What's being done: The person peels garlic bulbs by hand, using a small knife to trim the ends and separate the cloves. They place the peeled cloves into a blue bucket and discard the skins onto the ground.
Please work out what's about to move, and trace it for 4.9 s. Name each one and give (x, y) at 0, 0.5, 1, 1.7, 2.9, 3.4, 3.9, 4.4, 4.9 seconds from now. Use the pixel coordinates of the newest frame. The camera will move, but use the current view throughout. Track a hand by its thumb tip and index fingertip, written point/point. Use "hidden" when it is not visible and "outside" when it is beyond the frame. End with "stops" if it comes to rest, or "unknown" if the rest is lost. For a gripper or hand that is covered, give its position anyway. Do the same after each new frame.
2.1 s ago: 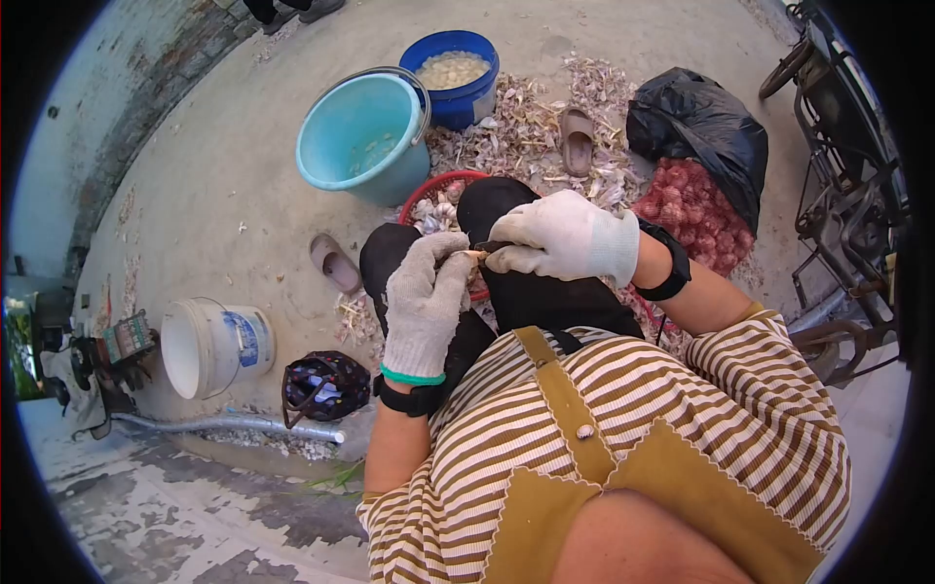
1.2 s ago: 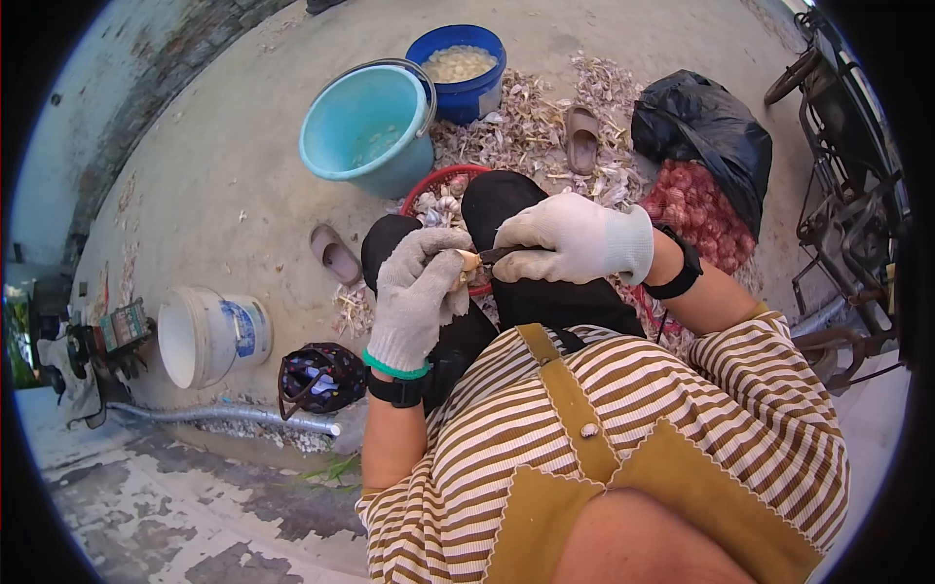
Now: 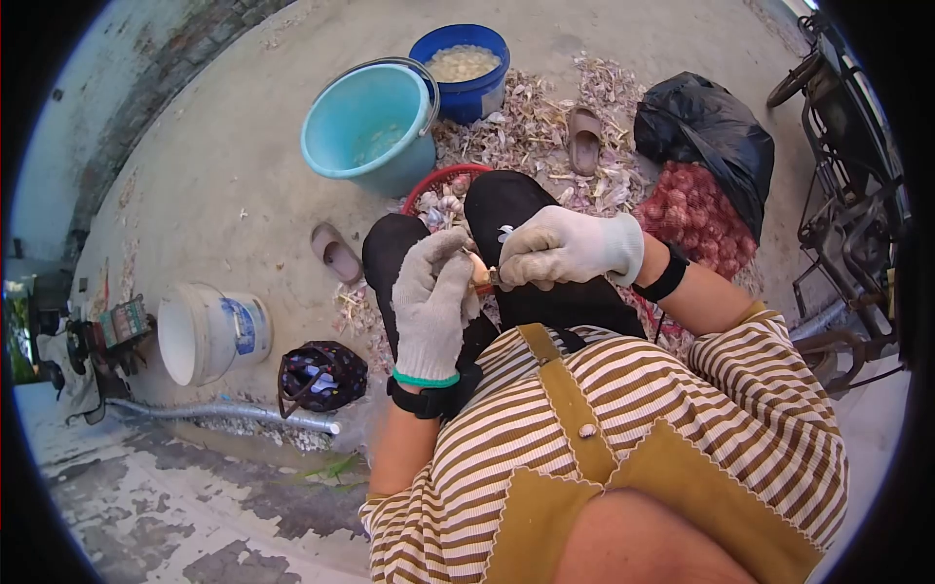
small knife: (497, 274) (482, 267) (511, 181) (470, 249) hidden hidden (490, 234) (473, 241) (476, 240)
garlic clove: (478, 270) (470, 254) (423, 252) (450, 256) (444, 274) (459, 282) (448, 287) (445, 263) (447, 265)
slender pink garlic clove: hidden (465, 288) (426, 291) hidden hidden (456, 313) (440, 318) (442, 300) (442, 300)
left hand: (462, 261)/(469, 241) (454, 242)/(473, 229) (419, 255)/(429, 237) (448, 263)/(444, 240) (434, 276)/(443, 254) (442, 282)/(464, 262) (433, 270)/(454, 253) (431, 244)/(443, 230) (430, 244)/(450, 237)
right hand: (511, 280)/(509, 288) (496, 275)/(486, 282) (521, 183)/(514, 215) (482, 261)/(500, 245) (480, 276)/(487, 272) (492, 280)/(490, 281) (501, 235)/(505, 255) (477, 258)/(486, 240) (495, 278)/(504, 260)

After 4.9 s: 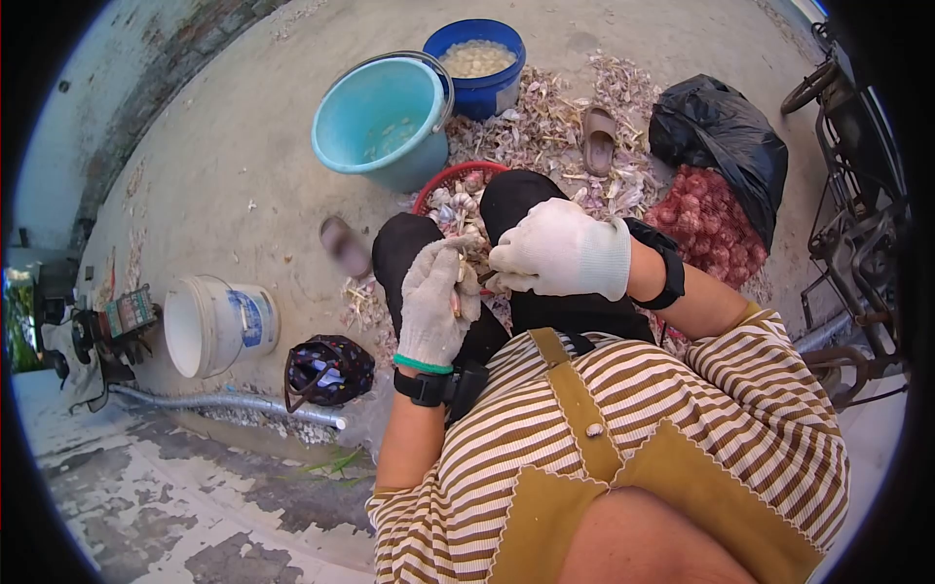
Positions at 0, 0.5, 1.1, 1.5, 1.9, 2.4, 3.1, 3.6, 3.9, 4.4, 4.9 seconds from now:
small knife: (492, 246) (495, 245) (500, 247) (488, 189) (524, 154) (496, 153) (512, 234) (507, 241) (507, 240) (513, 254) hidden
garlic clove: (462, 270) (470, 263) (449, 230) (384, 159) hidden hidden hidden hidden hidden hidden hidden
slender pink garlic clove: (456, 305) (464, 300) (444, 264) (382, 190) (386, 155) (414, 181) (478, 243) (490, 250) (490, 248) (498, 267) (495, 296)
left hand: (445, 248)/(466, 242) (458, 243)/(475, 236) (437, 214)/(456, 209) (375, 152)/(385, 147) (358, 122)/(377, 120) (444, 158)/(467, 149) (457, 225)/(483, 223) (471, 238)/(476, 225) (470, 240)/(470, 226) (486, 256)/(494, 245) (480, 277)/(498, 271)
right hand: (510, 285)/(520, 267) (502, 258)/(509, 241) (511, 269)/(514, 249) (492, 201)/(503, 196) (513, 172)/(513, 180) (478, 171)/(478, 172) (519, 255)/(512, 228) (514, 266)/(515, 236) (512, 269)/(515, 237) (522, 281)/(529, 261) (530, 304)/(521, 292)

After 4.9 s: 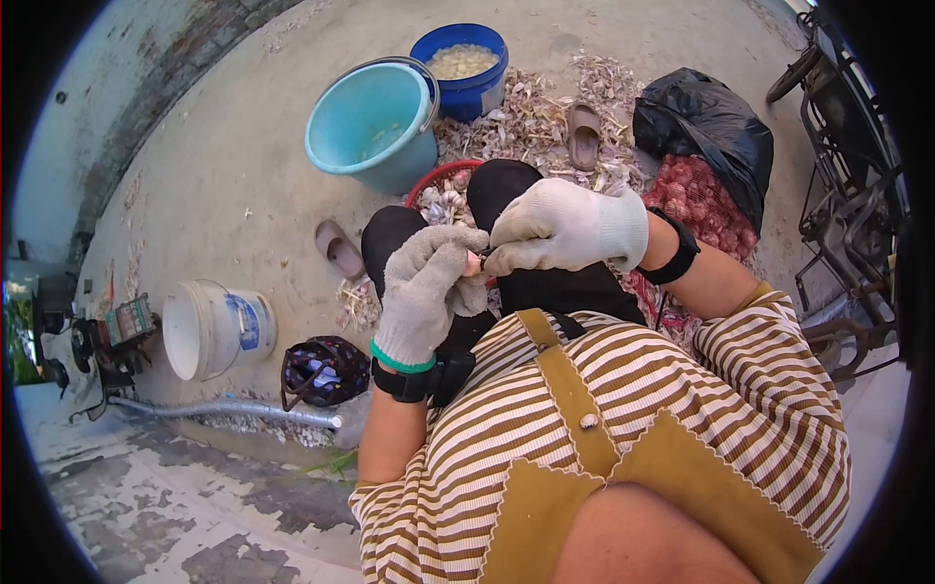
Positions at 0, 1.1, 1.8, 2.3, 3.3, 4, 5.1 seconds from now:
small knife: hidden hidden hidden (471, 223) (452, 247) (494, 209) (577, 103)
slender pink garlic clove: (472, 264) (421, 239) (461, 247) (431, 244) (431, 251) (399, 262) hidden
left hand: (456, 246)/(474, 241) (423, 242)/(430, 222) (460, 259)/(464, 223) (427, 249)/(427, 224) (443, 255)/(444, 229) (390, 264)/(403, 228) (395, 151)/(395, 162)
right hand: (505, 269)/(498, 260) (504, 204)/(515, 228) (486, 248)/(501, 228) (466, 250)/(463, 230) (469, 257)/(471, 242) (495, 222)/(515, 217) (600, 86)/(555, 107)

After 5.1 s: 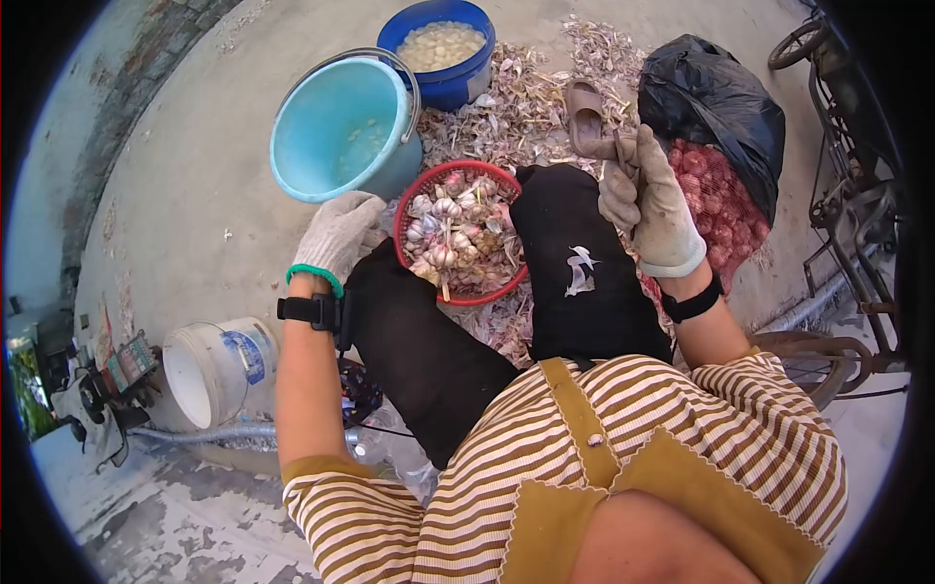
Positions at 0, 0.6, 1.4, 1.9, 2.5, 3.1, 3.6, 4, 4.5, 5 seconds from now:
small knife: (621, 150) hidden hidden (561, 249) (531, 301) (534, 294) (532, 294) (530, 294) (528, 294) (548, 274)
garlic bulb with stem: hidden hidden (471, 248) (511, 295) (492, 326) (483, 330) (483, 323) (477, 322) (492, 325) (487, 317)
left hand: (380, 200)/(382, 208) (475, 249)/(465, 245) (427, 248)/(458, 200) (459, 292)/(495, 254) (446, 311)/(480, 277) (425, 321)/(463, 290) (443, 318)/(470, 286) (436, 306)/(468, 277) (442, 301)/(480, 288) (421, 297)/(476, 282)
right hand: (653, 130)/(590, 153) (640, 145)/(585, 164) (529, 254)/(515, 226) (523, 268)/(527, 293) (509, 338)/(511, 297) (492, 318)/(497, 324) (480, 332)/(483, 310) (495, 348)/(483, 306) (504, 317)/(503, 292) (518, 298)/(517, 307)

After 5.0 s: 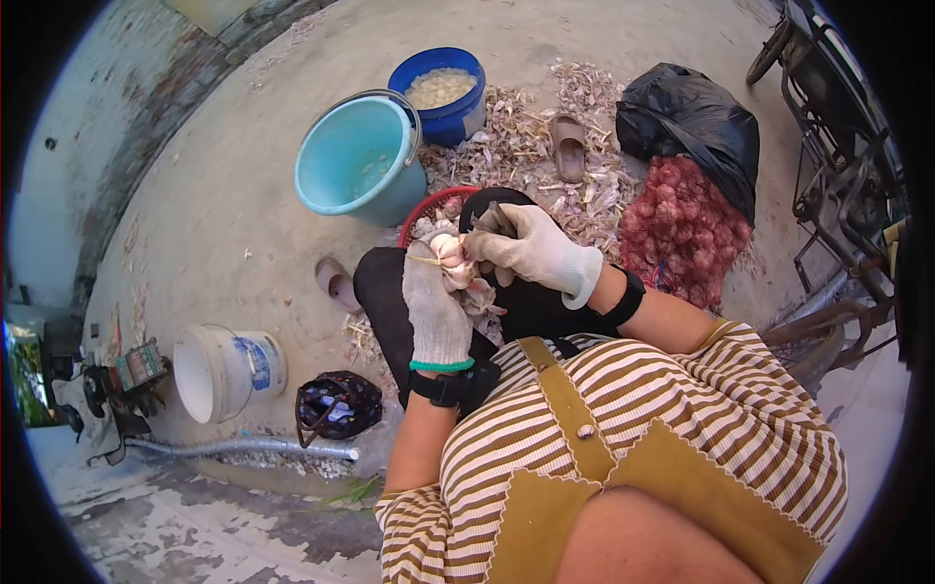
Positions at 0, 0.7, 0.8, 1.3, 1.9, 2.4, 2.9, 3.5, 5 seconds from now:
small knife: (495, 218) (513, 215) (525, 207) (503, 217) (475, 247) (476, 277) hidden hidden (463, 269)
garlic bulb with stem: (453, 260) (420, 263) (421, 283) (478, 310) (463, 305) (456, 323) (474, 328) (457, 332) hidden
pink garlic clove: hidden (494, 255) (501, 244) (472, 261) (455, 264) (460, 286) (458, 270) (443, 280) hidden
left hand: (402, 247)/(447, 239) (384, 249)/(406, 233) (380, 262)/(407, 253) (456, 254)/(473, 233) (439, 257)/(455, 251) (444, 275)/(463, 267) (457, 280)/(448, 248) (440, 281)/(450, 262) (456, 291)/(454, 264)
right hand: (471, 233)/(475, 248) (494, 231)/(486, 259) (500, 221)/(487, 245) (469, 241)/(463, 242) (485, 258)/(488, 250) (494, 290)/(483, 280) (480, 276)/(471, 279) (475, 276)/(464, 281) (476, 284)/(493, 263)

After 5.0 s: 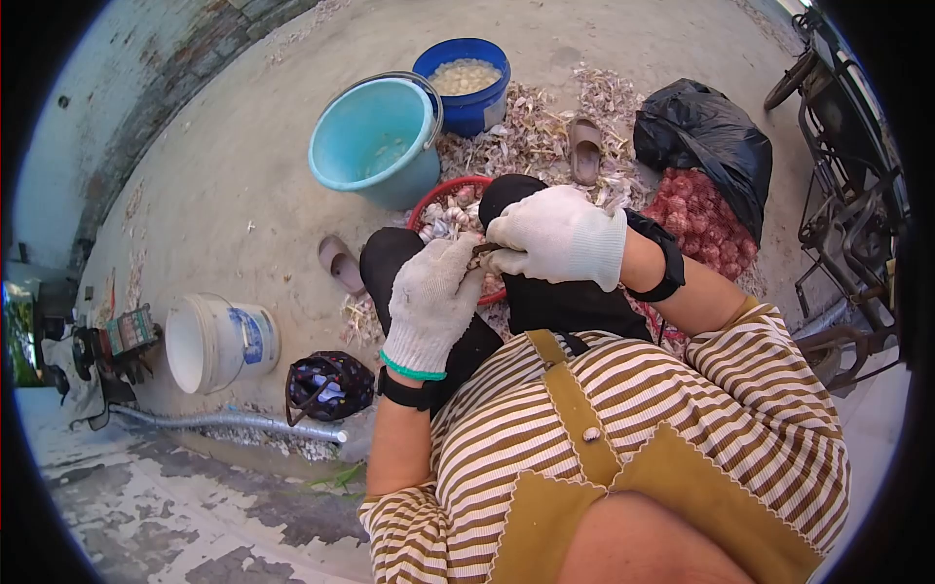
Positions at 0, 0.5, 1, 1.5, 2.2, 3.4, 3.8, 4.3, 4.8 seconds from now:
small knife: (485, 248) (505, 241) hidden hidden (523, 215) hidden hidden hidden (511, 192)
garlic bulb with stem: hidden (461, 310) (469, 325) (478, 311) (379, 175) (465, 267) (478, 281) (472, 285) (444, 289)
pink garlic clove: hidden (460, 263) (473, 278) (462, 251) (372, 142) hidden hidden hidden hidden
reddish pink garlic clove: hidden hidden hidden hidden hidden (484, 216) (475, 220) (463, 224) (436, 244)
left hand: (475, 270)/(476, 241) (458, 271)/(451, 252) (465, 283)/(469, 260) (465, 259)/(480, 241) (339, 145)/(368, 144) (447, 213)/(464, 195) (462, 226)/(467, 208) (453, 226)/(460, 205) (416, 234)/(433, 222)
right hand: (498, 264)/(515, 246) (513, 255)/(531, 247) (502, 261)/(501, 257) (488, 241)/(484, 236) (523, 230)/(536, 231) (489, 190)/(470, 215) (464, 214)/(468, 223) (471, 207)/(468, 224) (484, 200)/(478, 226)

